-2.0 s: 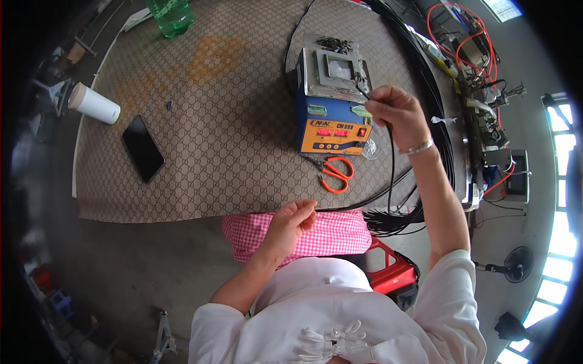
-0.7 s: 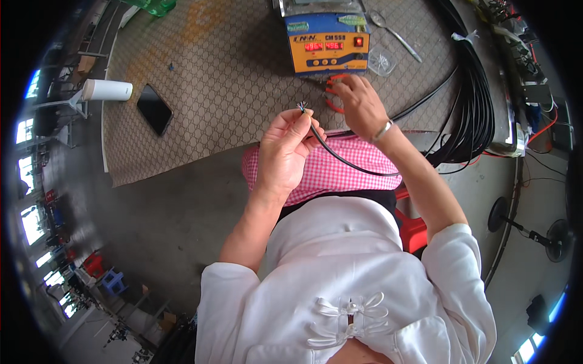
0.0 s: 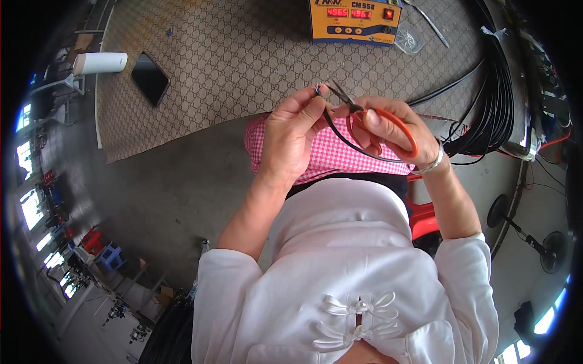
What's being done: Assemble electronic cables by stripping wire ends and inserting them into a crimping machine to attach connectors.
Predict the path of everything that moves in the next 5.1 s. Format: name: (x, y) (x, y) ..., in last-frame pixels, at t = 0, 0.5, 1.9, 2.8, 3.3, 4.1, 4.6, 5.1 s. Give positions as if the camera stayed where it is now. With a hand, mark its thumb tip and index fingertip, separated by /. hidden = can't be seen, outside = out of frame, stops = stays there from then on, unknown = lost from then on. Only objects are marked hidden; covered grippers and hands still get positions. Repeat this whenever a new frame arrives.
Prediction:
orange-handled scissors: (372, 123) (367, 125) (365, 68) stops
black cable with stripped end: (346, 141) (345, 141) (339, 109) (338, 116) (351, 101) (351, 99) (355, 84) outside
left hand: (317, 99)/(325, 87) (319, 98)/(328, 88) (300, 85)/(323, 92) (313, 103)/(320, 109) (315, 89)/(329, 93) (315, 81)/(332, 90) (319, 80)/(333, 80) (307, 89)/(312, 87)
right hand: (369, 108)/(345, 122) (358, 112)/(352, 134) (343, 119)/(348, 116) (346, 121)/(348, 114) (362, 106)/(357, 108) (363, 103)/(355, 103) (367, 91)/(363, 87) outside

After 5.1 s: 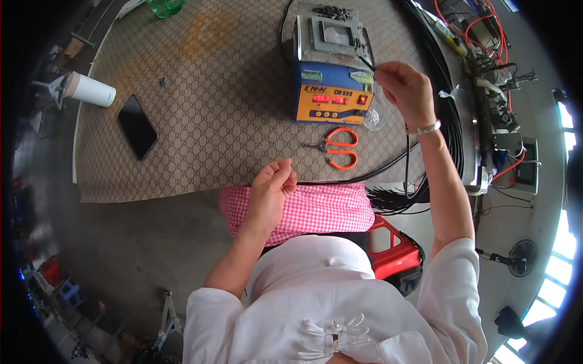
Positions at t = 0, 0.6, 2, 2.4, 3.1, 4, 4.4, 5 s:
orange-handled scissors: (336, 148) (336, 148) (331, 148) (348, 167) (344, 183) (339, 185) (340, 188) (328, 150)
black cable with stripped end: (370, 66) (353, 45) (321, 191) (317, 196) (317, 200) (316, 202) (317, 202) (322, 202)
left hand: (286, 164)/(290, 162) (284, 165)/(288, 162) (297, 156)/(301, 144) (292, 158)/(296, 146) (296, 160)/(302, 150) (298, 165)/(302, 154) (299, 167)/(303, 156) (297, 171)/(303, 159)
right hand: (378, 74)/(375, 71) (362, 45)/(361, 43) (339, 150)/(333, 136) (338, 165)/(327, 157) (327, 183)/(318, 176) (322, 187)/(327, 176) (322, 187)/(329, 179) (332, 154)/(326, 142)

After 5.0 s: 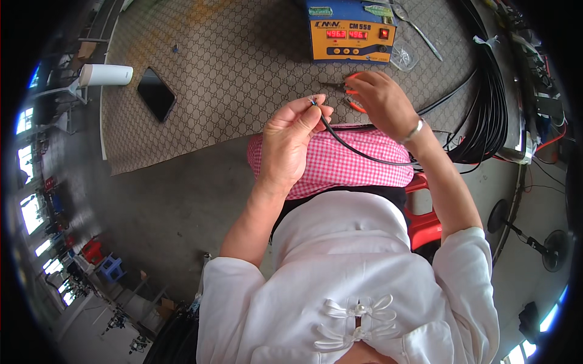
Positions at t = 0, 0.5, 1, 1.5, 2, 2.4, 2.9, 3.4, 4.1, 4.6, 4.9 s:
black cable with stripped end: (344, 144) (405, 161) hidden hidden hidden hidden hidden hidden hidden hidden hidden
black cable with stripped end: hidden (425, 108) (425, 108) (407, 132) (379, 150) (323, 147) (354, 156) (352, 181) (357, 151) (357, 149) (353, 146)
left hand: (313, 109)/(321, 96) (360, 148)/(362, 139) (344, 129)/(348, 131) (344, 131)/(351, 142) (313, 141)/(328, 139) (343, 156)/(347, 148) (316, 149)/(336, 142) (337, 175)/(342, 170) (342, 157)/(344, 151) (338, 150)/(342, 145) (338, 145)/(343, 140)
right hand: (359, 96)/(350, 83) (421, 177)/(422, 175) (416, 136)/(417, 131) (430, 133)/(436, 125) (445, 159)/(442, 152) (353, 162)/(348, 145) (364, 165)/(365, 158) (363, 187)/(357, 181) (356, 157)/(368, 155) (357, 154)/(371, 152) (361, 157)/(365, 151)

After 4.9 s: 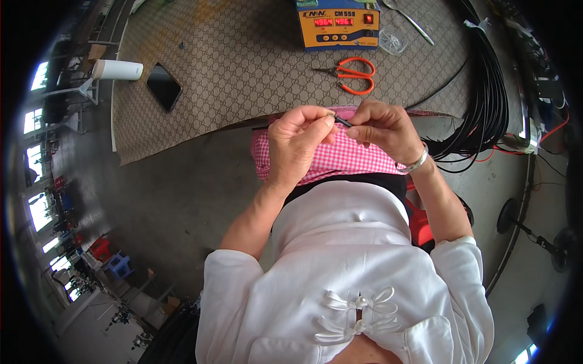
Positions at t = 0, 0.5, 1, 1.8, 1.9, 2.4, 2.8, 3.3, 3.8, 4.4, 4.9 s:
black cable with stripped end: (344, 123) (346, 114) (348, 115) (347, 110) (346, 111) (343, 107) (351, 112) (349, 115) (346, 107) (348, 111) (351, 114)
left hand: (327, 119)/(332, 115) (326, 103)/(334, 106) (333, 106)/(335, 102) (331, 102)/(335, 101) (323, 96)/(332, 101) (318, 91)/(330, 98) (323, 99)/(339, 101) (331, 107)/(338, 103) (332, 104)/(336, 102) (323, 94)/(334, 104) (324, 93)/(336, 104)
right hand: (352, 132)/(356, 127) (350, 124)/(355, 123) (353, 123)/(358, 123) (350, 117)/(353, 118) (351, 118)/(354, 119) (350, 116)/(350, 117) (356, 115)/(348, 115) (357, 116)/(349, 121) (350, 113)/(347, 112) (355, 115)/(345, 114) (359, 117)/(346, 115)

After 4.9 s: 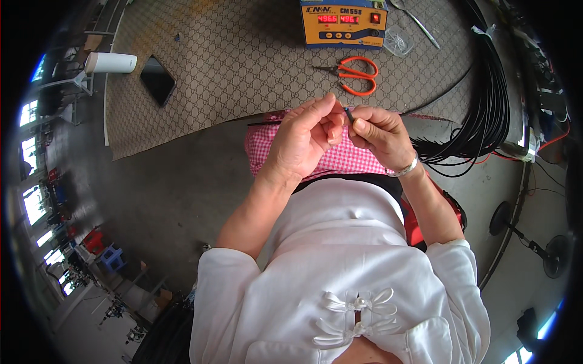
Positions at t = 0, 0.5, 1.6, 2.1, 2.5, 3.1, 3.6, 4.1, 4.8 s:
black cable with stripped end: (351, 116) (349, 115) (416, 47) (413, 49) (419, 46) (418, 46) outside outside outside
left hand: (325, 95)/(337, 106) (326, 97)/(340, 105) (313, 97)/(321, 97) (312, 99)/(318, 100) unknown
right hand: (359, 120)/(346, 118) (359, 119)/(346, 117) (419, 51)/(421, 51) (418, 49)/(419, 48) (423, 47)/(424, 46) (423, 46)/(423, 45) outside outside outside

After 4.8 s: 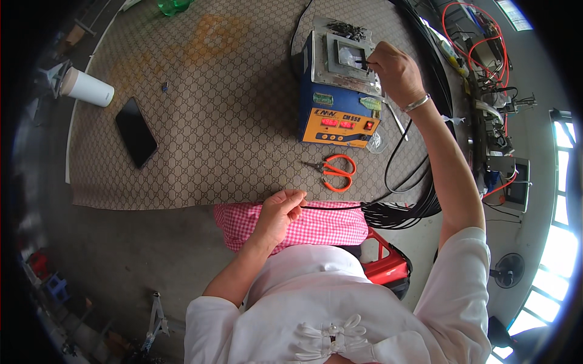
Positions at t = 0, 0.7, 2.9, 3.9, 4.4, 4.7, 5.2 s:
black cable with stripped end: (365, 63) (364, 64) (370, 63) (373, 67) (365, 69) (367, 67) (379, 124)
right hand: (374, 60)/(375, 60) (374, 63)/(374, 63) (376, 62)/(375, 59) (379, 73)/(374, 66) (373, 73)/(368, 66) (376, 72)/(370, 64) (386, 126)/(381, 117)

